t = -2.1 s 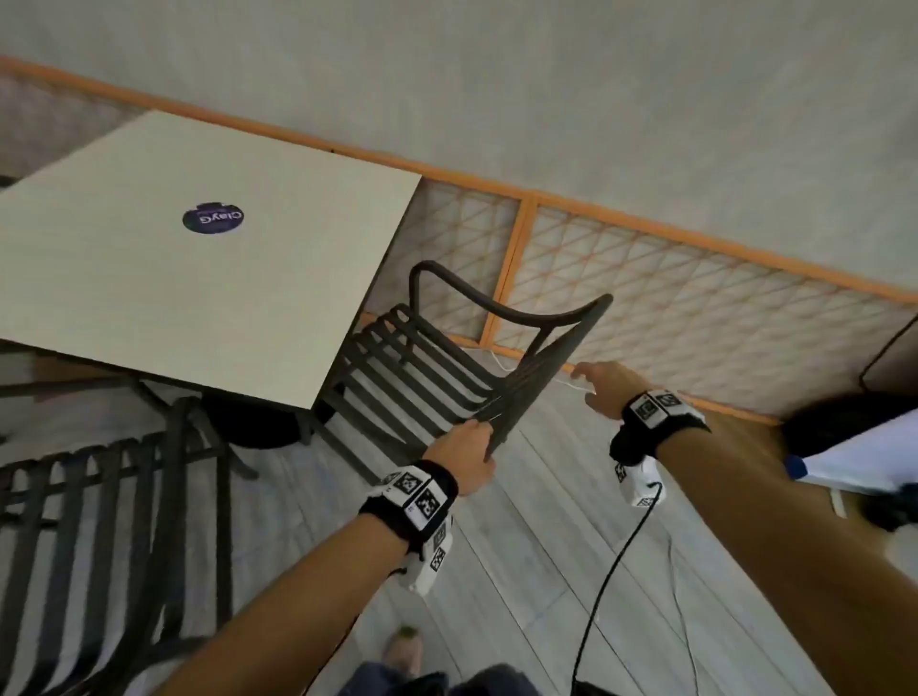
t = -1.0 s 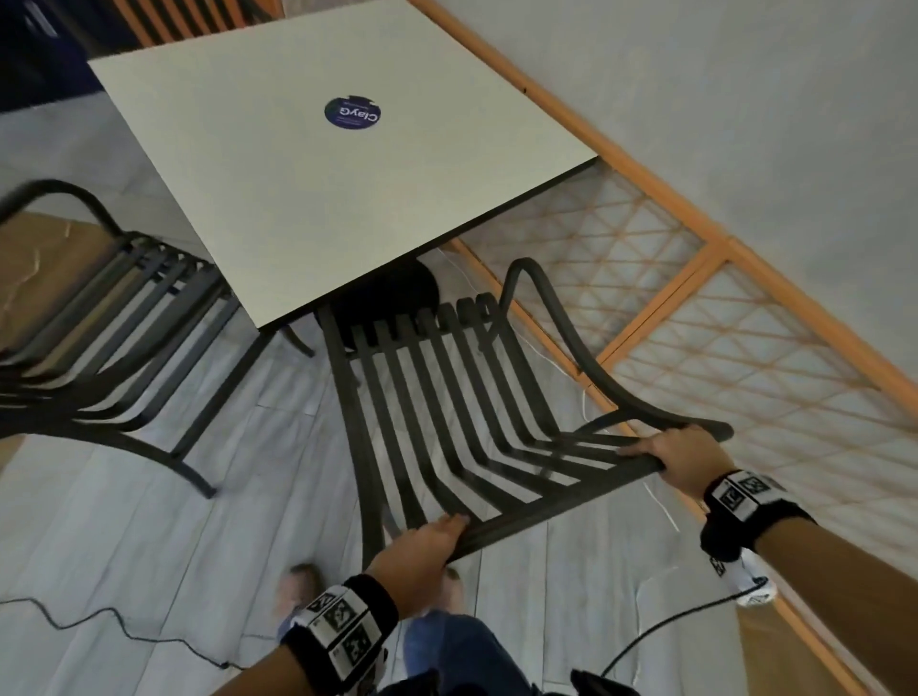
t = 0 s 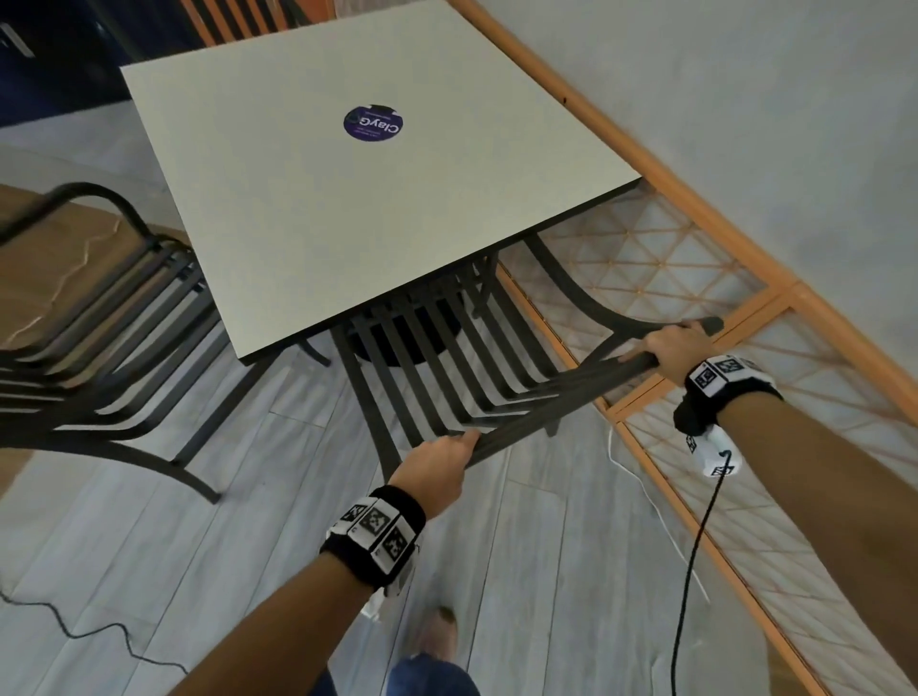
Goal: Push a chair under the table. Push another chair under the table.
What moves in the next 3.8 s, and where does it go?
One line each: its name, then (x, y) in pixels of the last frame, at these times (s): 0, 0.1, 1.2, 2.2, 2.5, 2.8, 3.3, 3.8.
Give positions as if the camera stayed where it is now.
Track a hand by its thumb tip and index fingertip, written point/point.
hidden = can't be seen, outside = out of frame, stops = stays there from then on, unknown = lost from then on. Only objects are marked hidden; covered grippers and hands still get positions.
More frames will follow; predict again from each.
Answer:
dark slatted armchair: (473, 373) (474, 367) (446, 391) stops
dark slatted armchair: (100, 352) (100, 352) (100, 352) (100, 352) outside outside outside outside

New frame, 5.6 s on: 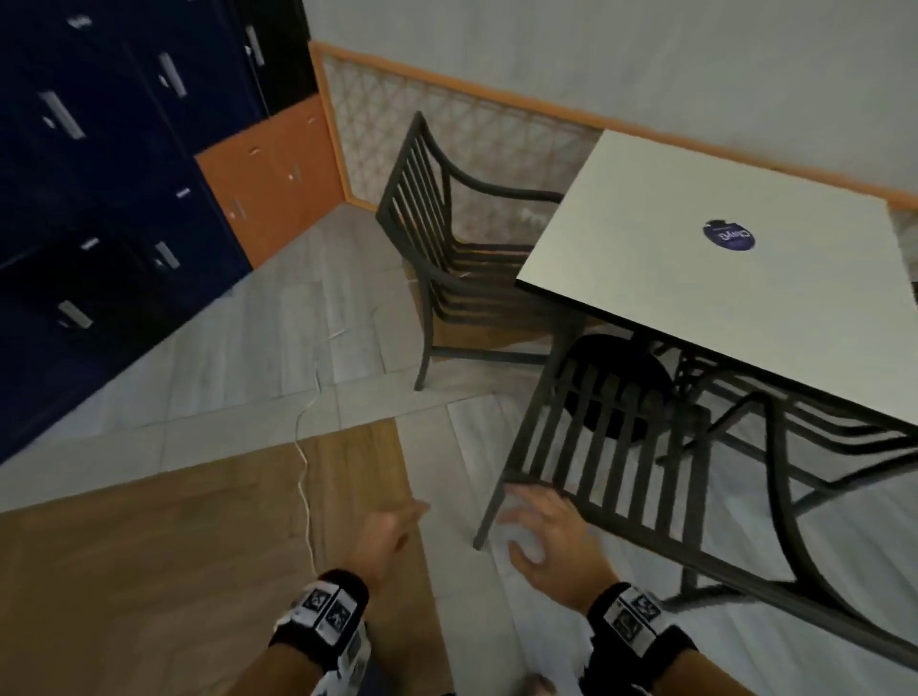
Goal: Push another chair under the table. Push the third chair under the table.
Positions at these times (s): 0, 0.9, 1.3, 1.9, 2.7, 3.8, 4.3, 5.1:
dark slatted armchair: (466, 265) (466, 265) (466, 265) (464, 233) (460, 218) (507, 214) (503, 233) (500, 227)

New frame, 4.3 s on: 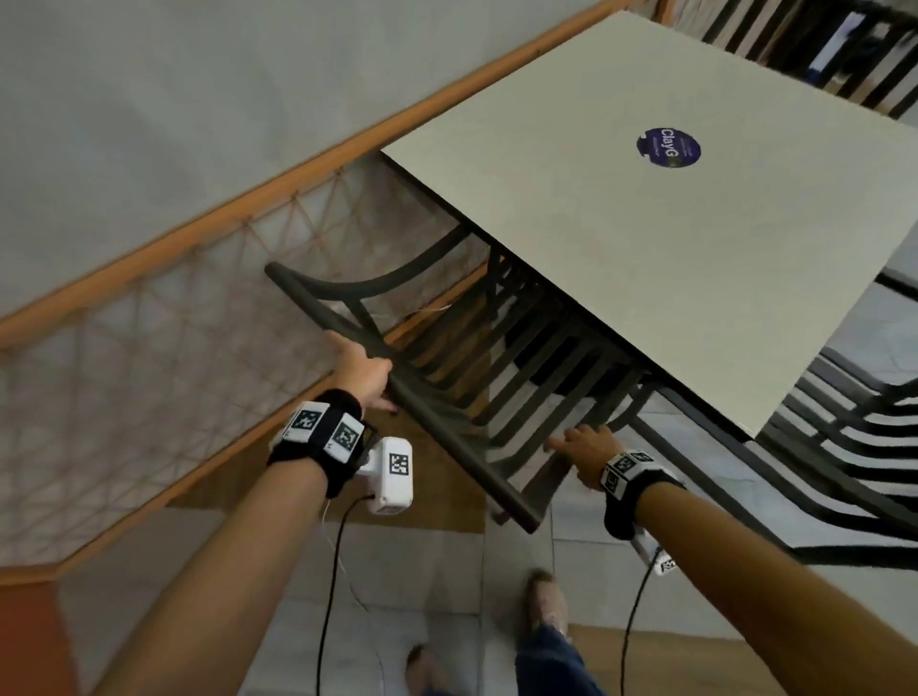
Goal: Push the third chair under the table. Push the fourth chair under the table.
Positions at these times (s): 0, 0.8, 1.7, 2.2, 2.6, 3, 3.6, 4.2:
dark slatted armchair: (846, 452) (846, 452) (846, 452) (846, 452) (846, 452) (846, 452) (846, 452) outside
dark slatted armchair: (473, 380) (465, 382) (486, 388) (522, 400) stops
left hand: (390, 360)/(352, 330) (384, 352)/(339, 314) (472, 419)/(413, 386) unknown
right hand: (576, 469)/(542, 437) (570, 459)/(554, 425) (619, 482)/(608, 455) unknown

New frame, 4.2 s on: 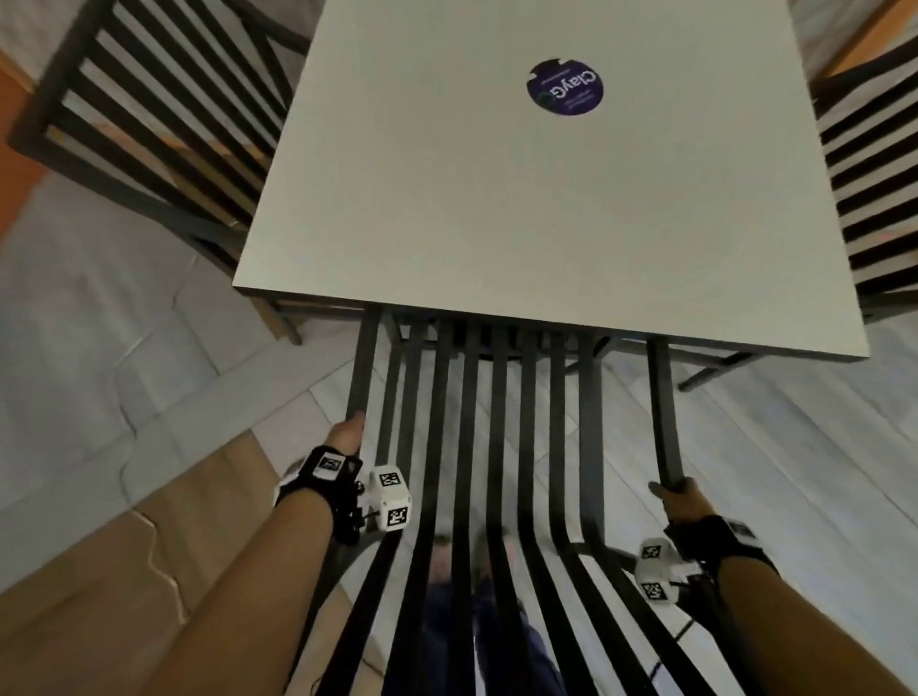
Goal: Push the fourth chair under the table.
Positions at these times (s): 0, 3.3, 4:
dark slatted armchair: (868, 201) hidden (776, 221)
dark slatted armchair: (495, 502) (549, 433) (549, 433)

